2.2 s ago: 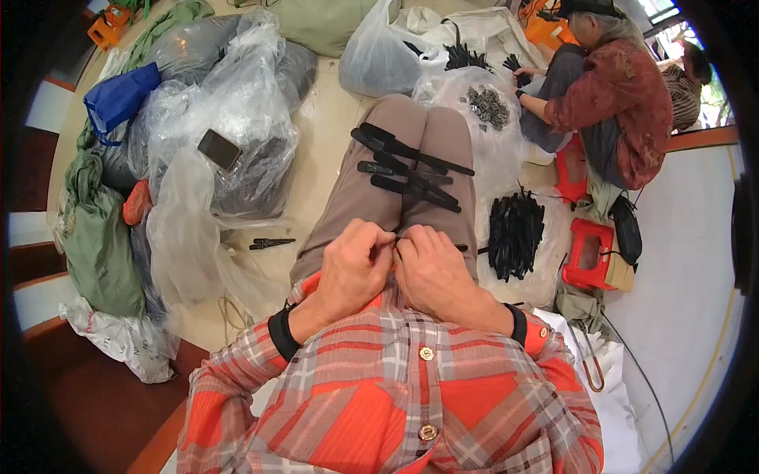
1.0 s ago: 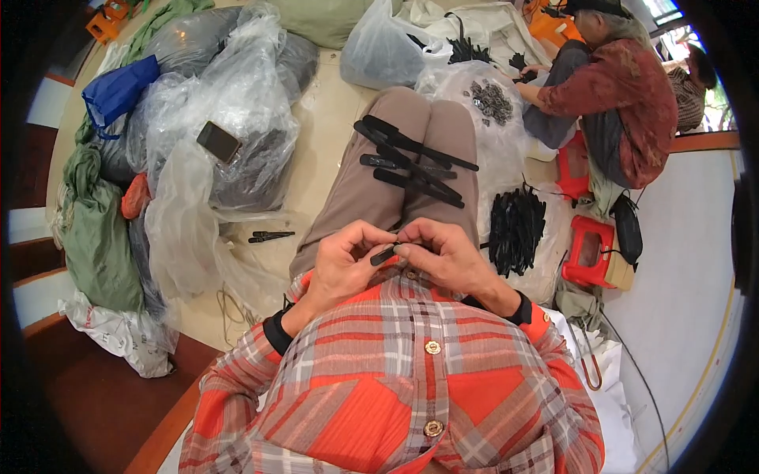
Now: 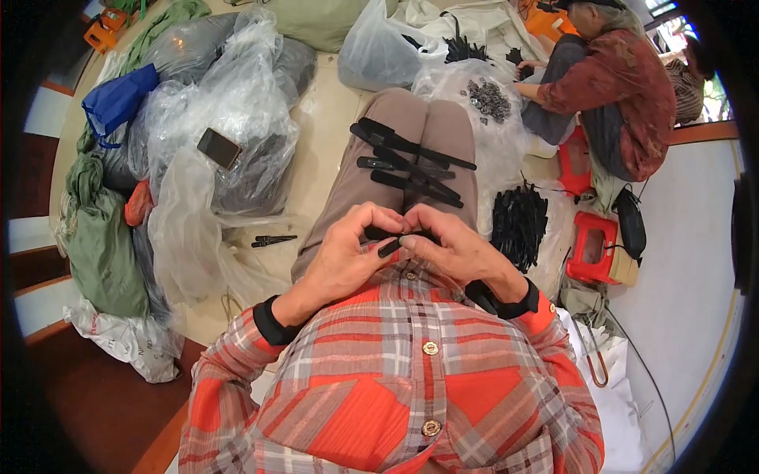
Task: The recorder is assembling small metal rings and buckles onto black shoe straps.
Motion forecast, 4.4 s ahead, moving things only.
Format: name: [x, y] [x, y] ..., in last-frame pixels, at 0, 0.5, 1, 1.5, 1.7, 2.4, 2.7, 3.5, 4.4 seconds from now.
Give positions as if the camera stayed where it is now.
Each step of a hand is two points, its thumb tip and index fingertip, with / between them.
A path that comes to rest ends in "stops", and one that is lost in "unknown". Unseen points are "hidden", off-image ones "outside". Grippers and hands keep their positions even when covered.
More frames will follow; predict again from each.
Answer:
black shoe strap with metal buckle: [398, 241] [390, 226] [393, 225] [401, 225] [400, 226] [381, 230] [375, 231] [384, 251] [391, 276]
left hand: [396, 242]/[396, 230] [392, 228]/[401, 207] [390, 229]/[398, 219] [390, 228]/[397, 226] [391, 230]/[395, 227] [380, 228]/[383, 217] [380, 231]/[383, 219] [389, 247]/[391, 235] [388, 271]/[390, 260]
right hand: [406, 243]/[407, 230] [397, 245]/[415, 220] [401, 230]/[410, 229] [410, 220]/[405, 244] [409, 223]/[406, 246] [397, 250]/[401, 236] [395, 244]/[402, 234] [398, 256]/[407, 240] [406, 281]/[403, 281]

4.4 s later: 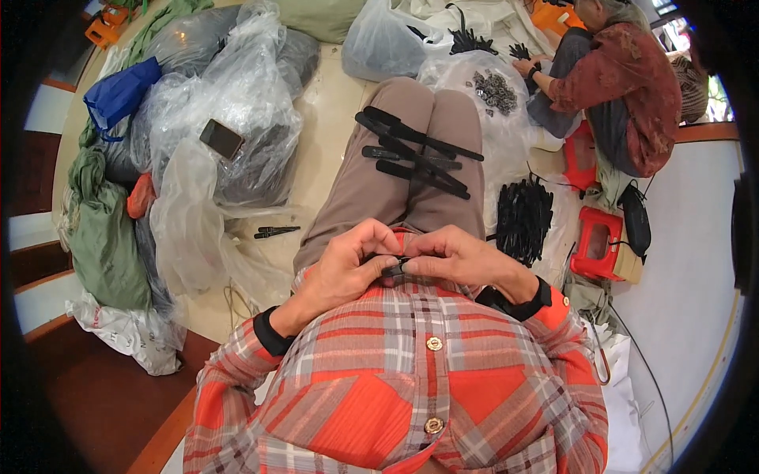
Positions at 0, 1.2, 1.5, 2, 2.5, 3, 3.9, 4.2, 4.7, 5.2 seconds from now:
black shoe strap with metal buckle: [395, 265] [389, 232] [387, 234] [394, 234] [400, 235] [399, 237] [401, 220] [397, 215] [395, 210] [388, 220]
left hand: [392, 259]/[394, 248] [387, 242]/[389, 225] [384, 243]/[385, 232] [390, 230]/[390, 225] [389, 235]/[379, 233] [390, 240]/[378, 231] [389, 230]/[392, 213] [399, 230]/[405, 211] [400, 222]/[402, 199] [405, 232]/[407, 211]
right hand: [410, 270]/[407, 270] [406, 240]/[400, 249] [403, 242]/[400, 246] [403, 242]/[404, 249] [413, 243]/[405, 247] [408, 242]/[398, 246] [413, 222]/[401, 217] [415, 207]/[406, 205] [415, 199]/[413, 201] [405, 215]/[411, 209]

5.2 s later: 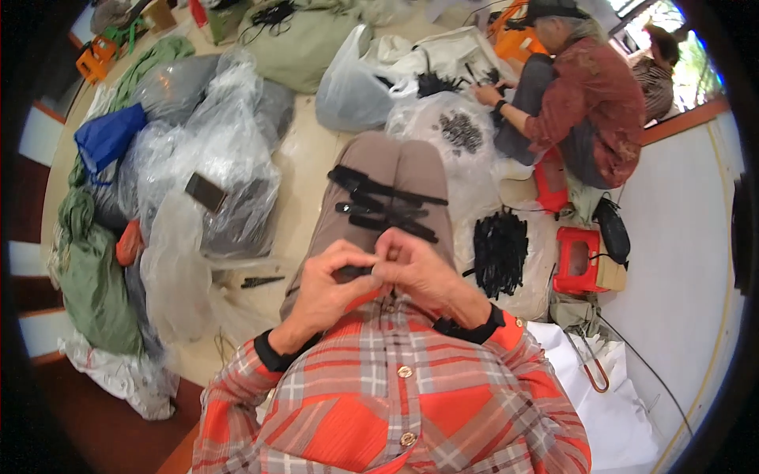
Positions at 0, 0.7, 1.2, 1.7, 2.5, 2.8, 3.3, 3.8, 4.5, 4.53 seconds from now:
black shoe strap with metal buckle: [362, 271] [364, 260] [365, 254] [362, 262] [353, 256] [321, 232] [262, 290] [262, 281] stops
left hand: [377, 281]/[377, 262] [369, 276]/[375, 251] [355, 257]/[358, 236] [345, 256]/[351, 251] [341, 254]/[338, 248] [308, 237]/[318, 226] [248, 283]/[251, 282] [263, 302]/[267, 302] [256, 277]/[260, 279] [258, 270]/[261, 273]
right hand: [375, 267]/[381, 260] [378, 266]/[376, 271] [370, 262]/[373, 257] [373, 265]/[372, 268] [365, 262]/[362, 264] [331, 240]/[331, 247] [331, 255]/[330, 259] [423, 197]/[417, 201] [454, 160]/[453, 158] [452, 158]/[451, 155]

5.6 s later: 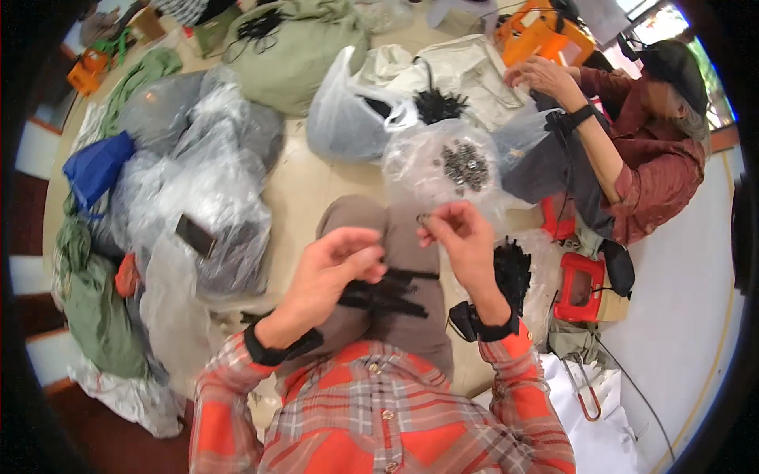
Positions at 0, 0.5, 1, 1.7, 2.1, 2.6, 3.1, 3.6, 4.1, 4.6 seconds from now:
small metal buckle: [423, 220] [329, 342] [321, 314] [319, 338] [339, 350] [358, 379] [359, 397] [360, 401] [359, 390] [348, 370]
black shoe strap: hidden hidden hidden [358, 338] [360, 356] [349, 375] [350, 396] [351, 399] [350, 388] [355, 367]
long black shoe strap: [397, 273] [397, 273] [371, 259] stops
left hand: [371, 250]/[377, 241] [322, 340]/[328, 335] [316, 317]/[321, 301] [315, 347]/[318, 327] [331, 357]/[337, 338] [344, 382]/[347, 365] [349, 406]/[351, 390] [354, 410]/[357, 393] [356, 398]/[356, 378] [351, 379]/[346, 365]
right hand: [433, 221]/[434, 217] [381, 304]/[382, 297] [394, 269]/[387, 255] [377, 351]/[374, 344] [374, 363]/[376, 360] [367, 385]/[362, 382] [367, 403]/[364, 406] [365, 405]/[363, 406] [364, 394]/[368, 389] [344, 376]/[356, 369]

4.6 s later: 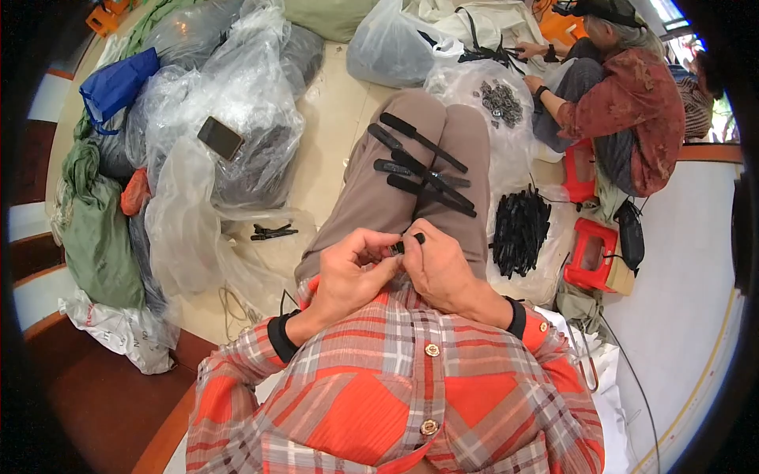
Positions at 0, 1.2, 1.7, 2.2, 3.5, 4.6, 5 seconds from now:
small metal buckle: [397, 248] [397, 253] [403, 252] [402, 248] [400, 231] [407, 288] [407, 293]
black shoe strap: [406, 244] [405, 248] [411, 246] [408, 244] [415, 228] [397, 286] [397, 291]
left hand: [398, 261]/[395, 244] [389, 251]/[389, 248] [396, 247]/[399, 243] [392, 245]/[399, 239] [392, 236]/[392, 228] [398, 297]/[407, 277] [396, 304]/[406, 280]
right hand: [396, 250]/[406, 248] [408, 240]/[409, 261] [404, 239]/[409, 259] [415, 227]/[419, 260] [415, 225]/[412, 225] [418, 290]/[412, 292] [416, 297]/[407, 294]

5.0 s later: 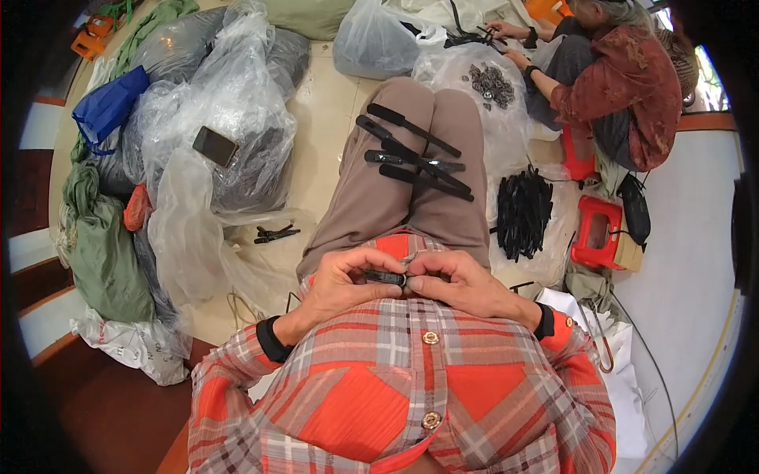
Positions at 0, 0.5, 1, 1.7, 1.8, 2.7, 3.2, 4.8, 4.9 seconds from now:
small metal buckle: [404, 281] [404, 284] [406, 284] hidden hidden [401, 236] [396, 235] hidden hidden
black shoe strap: [394, 280] [392, 282] [393, 283] [390, 246] [392, 245] [409, 232] [405, 231] [401, 237] [398, 234]
left hand: [395, 293]/[402, 267] [396, 298]/[401, 275] [400, 299]/[405, 279] [403, 246]/[400, 230] [401, 248]/[399, 230] [392, 242]/[395, 232] [389, 237]/[391, 228] [399, 249]/[405, 225] [398, 242]/[403, 219]
right hand: [413, 284]/[405, 281] [413, 286]/[410, 292] [412, 281]/[410, 288] [383, 266]/[402, 241] [384, 256]/[408, 249] [414, 222]/[413, 247] [403, 233]/[405, 251] [415, 245]/[411, 245] [416, 242]/[410, 243]

